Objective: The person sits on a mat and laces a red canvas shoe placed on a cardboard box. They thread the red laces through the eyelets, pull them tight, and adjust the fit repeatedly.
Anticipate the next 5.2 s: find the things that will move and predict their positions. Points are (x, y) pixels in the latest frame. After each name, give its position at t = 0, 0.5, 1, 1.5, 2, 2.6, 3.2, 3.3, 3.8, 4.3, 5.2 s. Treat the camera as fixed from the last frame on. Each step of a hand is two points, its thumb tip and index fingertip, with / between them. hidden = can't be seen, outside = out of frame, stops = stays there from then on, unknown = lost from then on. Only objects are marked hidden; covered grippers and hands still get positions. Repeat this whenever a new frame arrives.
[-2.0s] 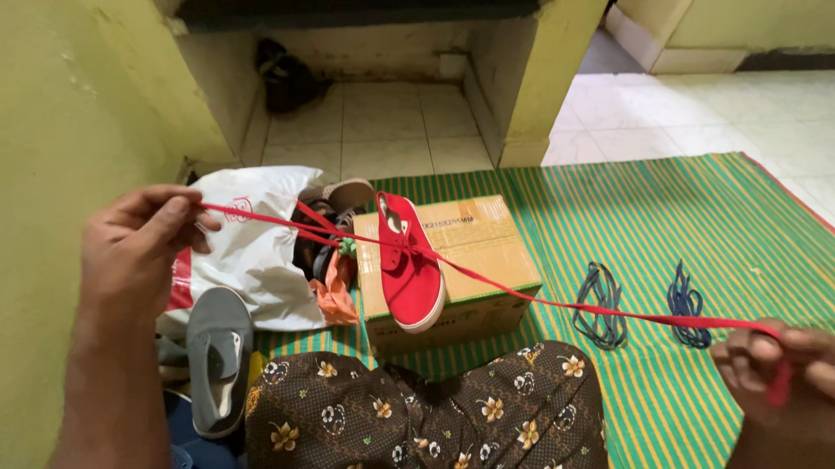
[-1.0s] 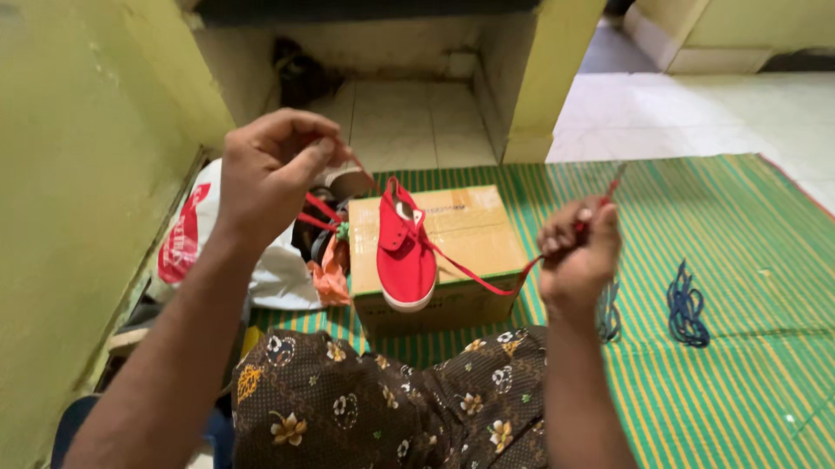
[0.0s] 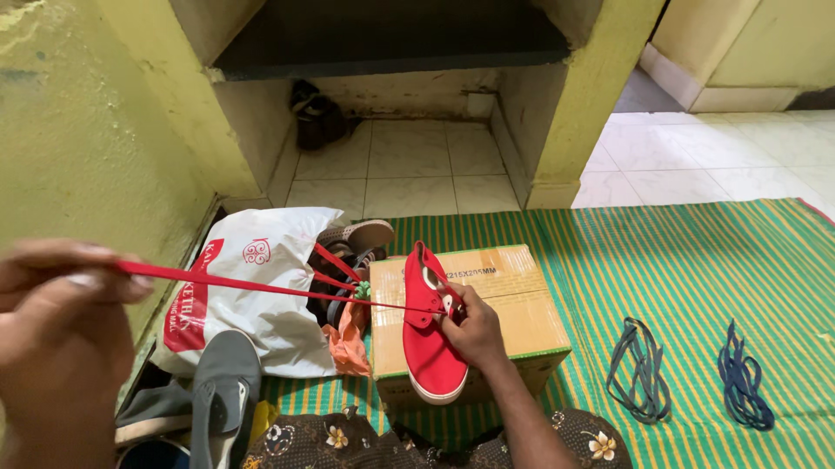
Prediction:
red canvas shoe: (432, 326) (441, 317) (435, 326) (418, 306) (431, 326) (434, 326) (434, 326) (438, 325) (440, 319) (439, 325) (437, 329)
red shoelace: (313, 294) (462, 319) (463, 324) (439, 315) (415, 353) (370, 320) (436, 322) (447, 307) (448, 301) (445, 308) (435, 325)
left hand: (92, 282)/(106, 266) (432, 208)/(435, 158) (427, 335)/(421, 318) (395, 316)/(401, 311) (382, 307)/(390, 305) (195, 309)/(200, 310) (404, 335)/(405, 322) (446, 342)/(437, 332) (453, 336)/(448, 332) (449, 330)/(445, 329) (428, 340)/(419, 338)
right hand: (436, 317)/(445, 287) (642, 292)/(621, 296) (554, 293)/(552, 286) (402, 328)/(406, 316) (443, 318)/(439, 307) (460, 353)/(457, 327) (488, 309)/(481, 301) (480, 315)/(475, 306) (466, 323)/(462, 305) (458, 334)/(446, 310) (441, 328)/(449, 323)

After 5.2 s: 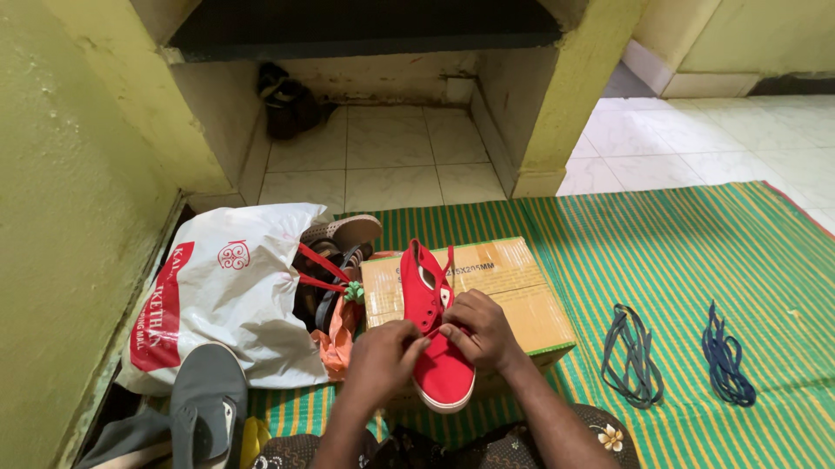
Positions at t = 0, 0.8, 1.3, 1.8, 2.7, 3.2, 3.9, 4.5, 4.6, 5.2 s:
red shoelace: (434, 326) (374, 359) (356, 363) (350, 360) (345, 351) (335, 367) (389, 364) (361, 365) (357, 369) (428, 333)
left hand: (427, 342)/(417, 340) (202, 450)/(195, 453) outside (57, 457)/(43, 467) outside/(0, 405) outside (327, 322)/(331, 307) (254, 356)/(250, 334) (285, 349)/(281, 334) (414, 325)/(414, 333)
right hand: (441, 328)/(449, 323) (442, 326)/(449, 322) (444, 326)/(451, 322) (444, 327)/(450, 323) (443, 332)/(442, 324) (441, 334)/(441, 324) (445, 322)/(443, 320) (447, 312)/(446, 302) (451, 312)/(453, 303) (437, 327)/(440, 335)

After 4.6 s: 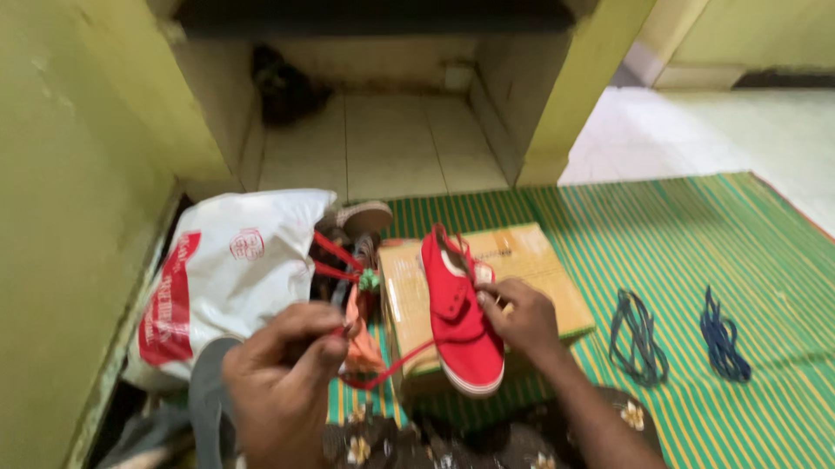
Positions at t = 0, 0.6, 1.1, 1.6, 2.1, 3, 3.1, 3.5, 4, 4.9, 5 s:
red canvas shoe: (461, 313) (462, 315) (461, 316) (461, 316) (462, 319) (470, 324) (476, 331) (481, 333) stops
red shoelace: (417, 352) (457, 317) (457, 323) (457, 313) (456, 310) (458, 327) (464, 346) (481, 281) (473, 283) (461, 286) (461, 283)
left hand: (344, 334)/(339, 318) (441, 310)/(441, 318) (442, 315)/(439, 320) (441, 310)/(439, 317) (443, 306)/(440, 311) (470, 287)/(449, 268) (468, 294)/(446, 270) (459, 323)/(442, 299) (460, 332)/(457, 297) (462, 274)/(468, 278) (459, 273)/(464, 276)
right hand: (481, 297)/(481, 287) (469, 311)/(469, 320) (466, 324)/(465, 324) (468, 319)/(461, 302) (461, 314)/(456, 302) (466, 296)/(469, 290) (467, 289)/(469, 285) (540, 181)/(532, 191) unknown

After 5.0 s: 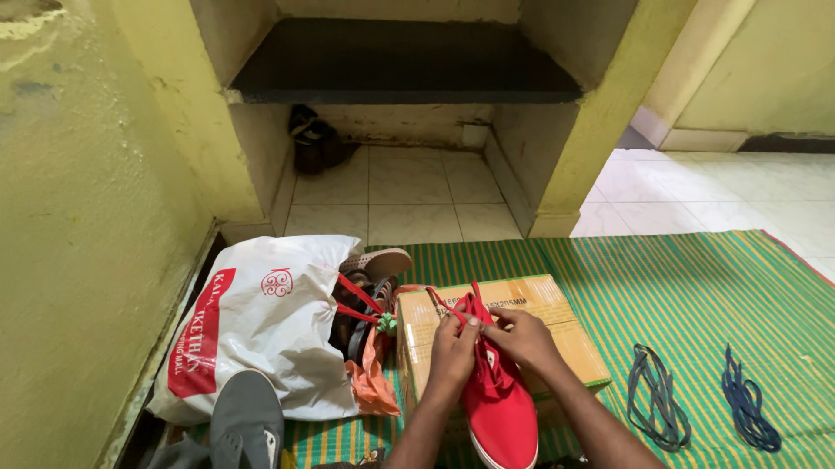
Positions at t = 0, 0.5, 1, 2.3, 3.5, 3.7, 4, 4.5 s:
red canvas shoe: (496, 384) (496, 386) (496, 385) (491, 384) (485, 345) (493, 360) (491, 370) (485, 376)
red shoelace: (475, 330) (474, 325) (476, 332) (489, 278) hidden hidden (522, 244) (529, 310)
left hand: (473, 319)/(477, 322) (471, 320)/(470, 309) (470, 319)/(472, 306) (443, 192)/(449, 186) (480, 295)/(480, 300) (487, 306)/(488, 312) (494, 319)/(495, 320) (449, 308)/(454, 307)
right hand: (485, 328)/(492, 311) (479, 316)/(483, 304) (483, 341)/(482, 316) (475, 174)/(469, 165) unknown

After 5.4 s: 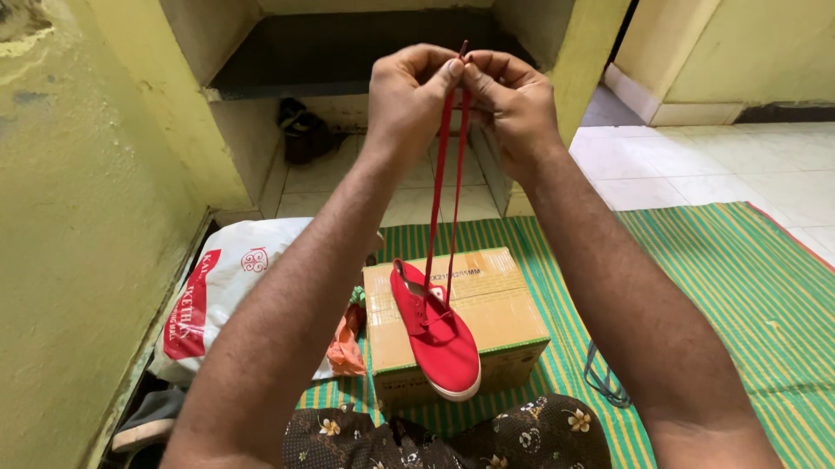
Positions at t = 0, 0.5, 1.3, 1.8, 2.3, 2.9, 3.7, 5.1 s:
red canvas shoe: (436, 331) (446, 319) (438, 323) (443, 328) (450, 329) (450, 326) (445, 319) (451, 303)
red shoelace: (444, 215) (453, 214) (427, 304) (436, 297) (439, 299) (442, 302) (442, 249) (447, 205)
left hand: (456, 62)/(460, 61) (450, 68)/(453, 67) (392, 307)/(390, 302) (425, 311)/(428, 284) (422, 309)/(421, 297) (417, 314)/(414, 297) (423, 316)/(419, 300) (427, 38)/(444, 52)
right hand: (472, 68)/(467, 61) (476, 77)/(476, 74) (462, 311)/(457, 294) (451, 316)/(447, 306) (459, 302)/(457, 299) (462, 289)/(457, 294) (439, 181)/(432, 188) (447, 95)/(439, 80)

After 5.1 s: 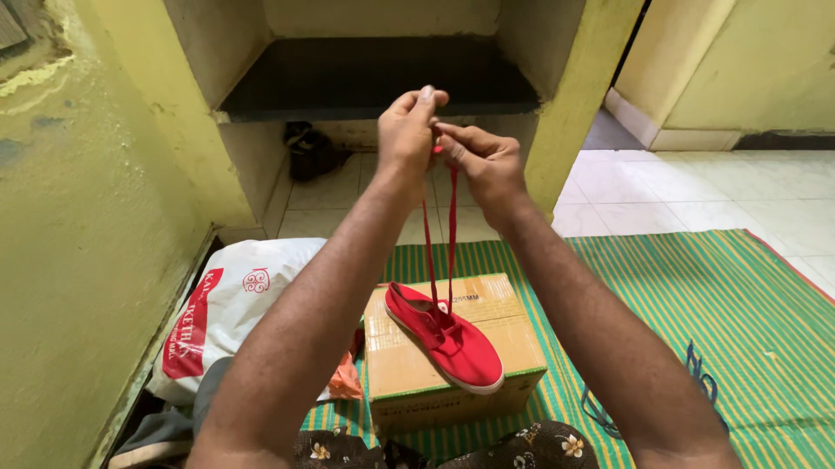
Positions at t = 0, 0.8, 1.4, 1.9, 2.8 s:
red shoelace: (444, 241) (437, 225) (452, 223) (446, 234) (465, 212)
left hand: (427, 85)/(443, 97) (364, 45)/(417, 59) (415, 126)/(425, 115) (476, 339)/(398, 305) (419, 322)/(434, 302)
right hand: (445, 138)/(438, 124) (436, 128)/(427, 114) (463, 103)/(455, 104) (464, 96)/(457, 98) (507, 73)/(503, 71)

